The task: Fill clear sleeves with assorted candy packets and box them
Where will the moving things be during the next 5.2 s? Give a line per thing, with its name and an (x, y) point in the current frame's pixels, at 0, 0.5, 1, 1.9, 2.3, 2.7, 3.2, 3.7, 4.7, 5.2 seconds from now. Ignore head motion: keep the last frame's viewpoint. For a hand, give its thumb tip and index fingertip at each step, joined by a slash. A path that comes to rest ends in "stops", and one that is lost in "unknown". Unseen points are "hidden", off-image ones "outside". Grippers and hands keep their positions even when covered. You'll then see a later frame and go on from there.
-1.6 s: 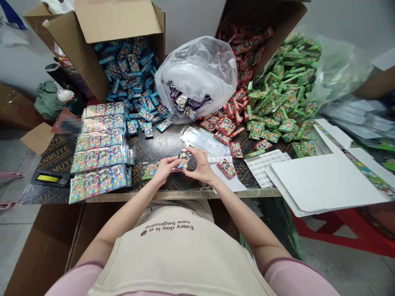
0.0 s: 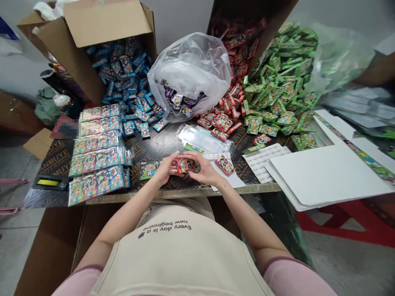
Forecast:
clear sleeve with printed backing card: (156, 169) (154, 170) (161, 167) (166, 164) (164, 167) (156, 169) (156, 169) (164, 165) (165, 160) (169, 154)
green candy packet: (253, 149) (253, 149) (253, 149) (253, 149) (247, 143) (189, 167) (179, 166) (189, 154) (187, 155) hidden
left hand: (182, 154)/(186, 159) (182, 162)/(181, 160) (171, 179)/(172, 156) (178, 170)/(173, 148) (182, 171)/(176, 152) (188, 165)/(187, 163) (184, 166)/(181, 164) (173, 176)/(168, 153) (170, 173)/(163, 146) (177, 163)/(161, 142)
right hand: (190, 170)/(184, 153) (183, 173)/(186, 148) (187, 172)/(185, 155) (192, 161)/(197, 143) (235, 149)/(252, 132) (195, 185)/(190, 148) (182, 177)/(182, 149) (188, 164)/(190, 147) (190, 167)/(185, 143) (184, 146)/(187, 130)

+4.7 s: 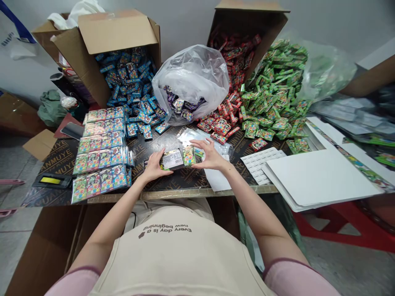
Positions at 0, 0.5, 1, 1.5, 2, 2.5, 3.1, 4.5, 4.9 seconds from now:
clear sleeve with printed backing card: (168, 160) (171, 154) (177, 169) (180, 170) (182, 170) (182, 170) (182, 171) (168, 167) (162, 164)
left hand: (172, 173)/(166, 147) (179, 163)/(164, 143) (169, 151)/(171, 155) (177, 154)/(175, 152) (178, 157)/(179, 158) (177, 157)/(183, 156) (177, 157)/(177, 160) (166, 172)/(174, 158) (169, 181)/(178, 165)
right hand: (191, 167)/(187, 144) (187, 146)/(190, 131) (186, 146)/(190, 141) (187, 151)/(185, 150) (194, 153)/(187, 151) (209, 157)/(208, 159) (211, 157)/(211, 158) (204, 154)/(205, 153) (201, 159)/(201, 159)

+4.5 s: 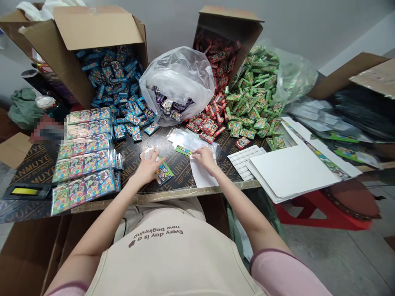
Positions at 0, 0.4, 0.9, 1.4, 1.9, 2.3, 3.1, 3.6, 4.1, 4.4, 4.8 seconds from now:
clear sleeve with printed backing card: (159, 168) (152, 165) (162, 156) (160, 171) (162, 172) (165, 173) (165, 174) (167, 175) (166, 173) (164, 175) (163, 176)
left hand: (157, 173)/(164, 159) (160, 182)/(169, 165) (163, 155)/(161, 143) (157, 156)/(155, 155) (162, 156)/(162, 155) (166, 158)/(160, 159) (162, 168)/(168, 166) (165, 165)/(169, 167) (165, 164)/(169, 164) (162, 163)/(166, 164) (162, 164)/(160, 167)
right hand: (194, 154)/(194, 153) (190, 159)/(191, 158) (192, 158)/(190, 160) (190, 158)/(186, 159) (188, 158)/(185, 154) (168, 154)/(166, 155) (173, 168)/(169, 163) (197, 155)/(196, 155) (197, 154)/(197, 155) (189, 143)/(192, 143) (161, 161)/(161, 147)

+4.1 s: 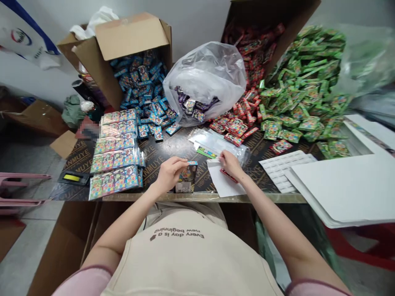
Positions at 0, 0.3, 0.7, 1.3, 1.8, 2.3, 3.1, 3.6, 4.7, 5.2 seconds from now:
clear sleeve with printed backing card: (186, 176) (184, 177) (183, 178) (184, 177) (172, 166) (165, 188) (170, 142) (167, 136) stops
left hand: (185, 166)/(189, 166) (182, 165)/(186, 166) (182, 166)/(179, 168) (185, 166)/(182, 165) (180, 179)/(188, 174) (170, 196)/(169, 169) (181, 156)/(178, 145) (184, 148)/(176, 137) (237, 158)/(235, 152) (219, 166)/(218, 158)
right hand: (219, 157)/(220, 159) (211, 145)/(215, 146) (181, 162)/(181, 148) (181, 160)/(185, 147) (198, 162)/(190, 158) (178, 183)/(175, 166) (238, 158)/(237, 156) (233, 166)/(243, 160) (335, 179)/(362, 182) unknown

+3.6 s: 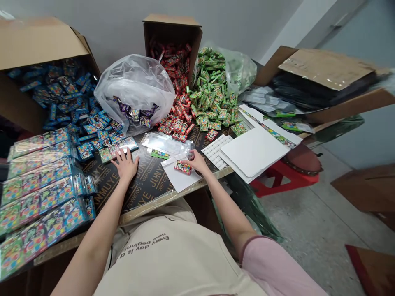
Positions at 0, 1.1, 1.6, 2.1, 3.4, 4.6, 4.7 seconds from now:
folding cardboard display box: (253, 150) (253, 150) hidden hidden (170, 171) (156, 172) (157, 172)
left hand: (137, 157)/(127, 149) (185, 153)/(182, 148) (172, 164)/(171, 158) (172, 165)/(172, 159) unknown
right hand: (183, 161)/(190, 153) (241, 150)/(252, 148) unknown

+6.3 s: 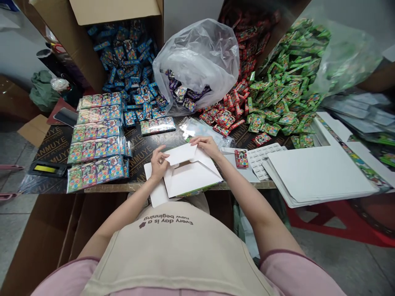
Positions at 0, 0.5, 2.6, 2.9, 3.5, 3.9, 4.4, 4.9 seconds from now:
folding cardboard display box: (188, 169) (189, 174) (148, 134) stops
stack of filled candy sleeves: (96, 173) (96, 173) (98, 174) (102, 178) (120, 176) (128, 175) (147, 165) (164, 152)
left hand: (168, 157)/(168, 155) (182, 165)/(173, 150) (87, 169)/(95, 170) (88, 172)/(97, 170) (116, 189)/(103, 165) (130, 190)/(110, 164) (148, 184)/(133, 152) (166, 181)/(159, 155)
right hand: (194, 143)/(190, 144) (192, 164)/(184, 143) unknown

